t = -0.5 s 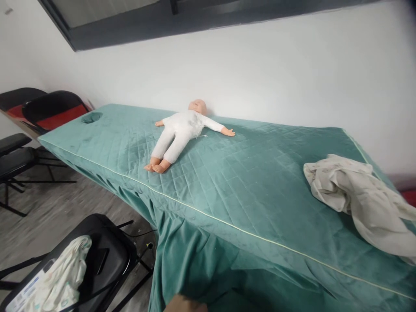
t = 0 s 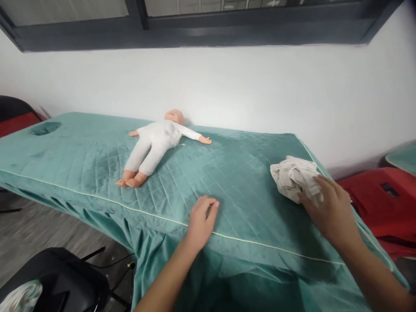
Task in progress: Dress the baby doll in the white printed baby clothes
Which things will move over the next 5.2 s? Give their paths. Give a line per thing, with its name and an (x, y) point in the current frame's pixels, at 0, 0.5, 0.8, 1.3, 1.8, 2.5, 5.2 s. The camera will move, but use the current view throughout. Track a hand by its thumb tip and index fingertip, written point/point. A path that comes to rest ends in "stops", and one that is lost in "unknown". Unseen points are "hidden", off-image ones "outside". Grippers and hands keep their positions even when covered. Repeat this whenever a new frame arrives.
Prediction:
white printed baby top: (300, 182) (253, 184) (220, 190) (268, 163) (276, 182) (283, 185) (283, 185)
white printed baby pants: (283, 177) (236, 169) (199, 184) (205, 186) (212, 180) (207, 186) (235, 189)
left hand: (218, 206)/(220, 211) (211, 196)/(206, 184) (191, 194)/(189, 187) (189, 188)/(187, 180) (217, 193)/(207, 177) (195, 192)/(199, 181) (242, 173)/(240, 175)
right hand: (300, 192)/(306, 179) (247, 180)/(247, 172) (214, 189)/(204, 177) (289, 160)/(291, 154) (296, 179)/(299, 168) (205, 207)/(210, 184) (285, 163)/(275, 154)

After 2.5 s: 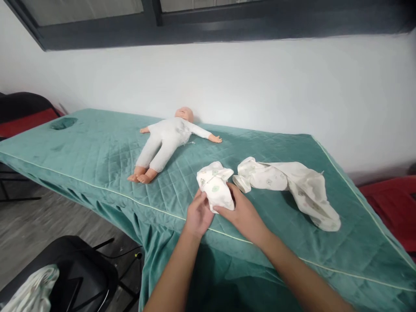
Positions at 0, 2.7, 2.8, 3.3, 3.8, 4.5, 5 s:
white printed baby pants: (216, 185) (249, 190) (247, 190) (255, 180) (260, 181) (269, 176) (272, 207)
left hand: (206, 191)/(210, 179) (259, 174)/(256, 175) (257, 175)/(254, 177) (256, 186)/(255, 189) (235, 179)/(241, 167) (240, 192)/(235, 196) (280, 199)/(279, 196)
right hand: (216, 207)/(221, 184) (305, 165)/(293, 155) (294, 171)/(286, 158) (275, 185)/(266, 182) (301, 192)/(284, 191) (317, 178)/(317, 181) unknown

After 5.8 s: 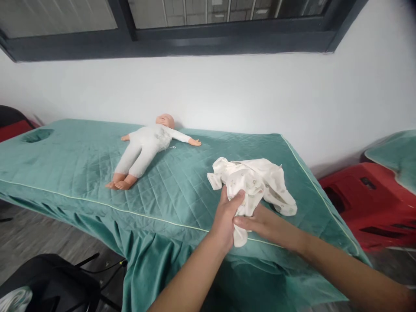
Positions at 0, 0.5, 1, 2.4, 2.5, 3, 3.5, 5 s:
white printed baby top: (272, 180) (272, 180) (272, 180) (262, 181) (272, 187) (267, 196) (229, 132) (225, 176)
white printed baby pants: (243, 198) (279, 184) (285, 165) (298, 177) stops
left hand: (245, 190)/(238, 179) (244, 199)/(246, 189) (225, 197)/(231, 195) (233, 180)/(241, 181) (225, 164)/(242, 172) (193, 140)/(197, 139) unknown
right hand: (236, 221)/(224, 190) (269, 200)/(261, 191) (283, 174)/(288, 173) (253, 144)/(249, 150) (252, 145)/(248, 153) (280, 174)/(281, 177) (303, 138)/(289, 131) (259, 142)/(251, 142)

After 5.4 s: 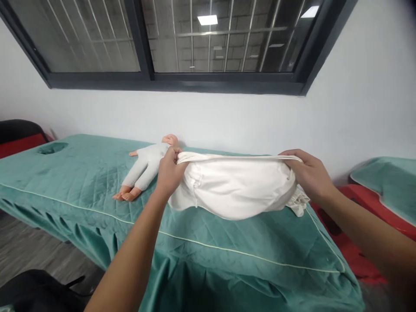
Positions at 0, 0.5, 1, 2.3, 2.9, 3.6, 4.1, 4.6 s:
white printed baby top: (234, 185) (225, 208) (224, 209) (222, 188) stops
left hand: (188, 161)/(185, 157) (209, 184)/(211, 181) (212, 184)/(211, 178) (212, 170)/(211, 166) (212, 170)/(211, 166) (212, 172)/(211, 167) (218, 175)/(220, 172) (217, 171)/(214, 167)
right hand: (283, 161)/(277, 160) (234, 188)/(235, 186) (228, 186)/(237, 181) (228, 172)/(237, 167) (229, 174)/(231, 169) (221, 175)/(223, 170) (221, 174)/(221, 169) (220, 172)/(228, 170)

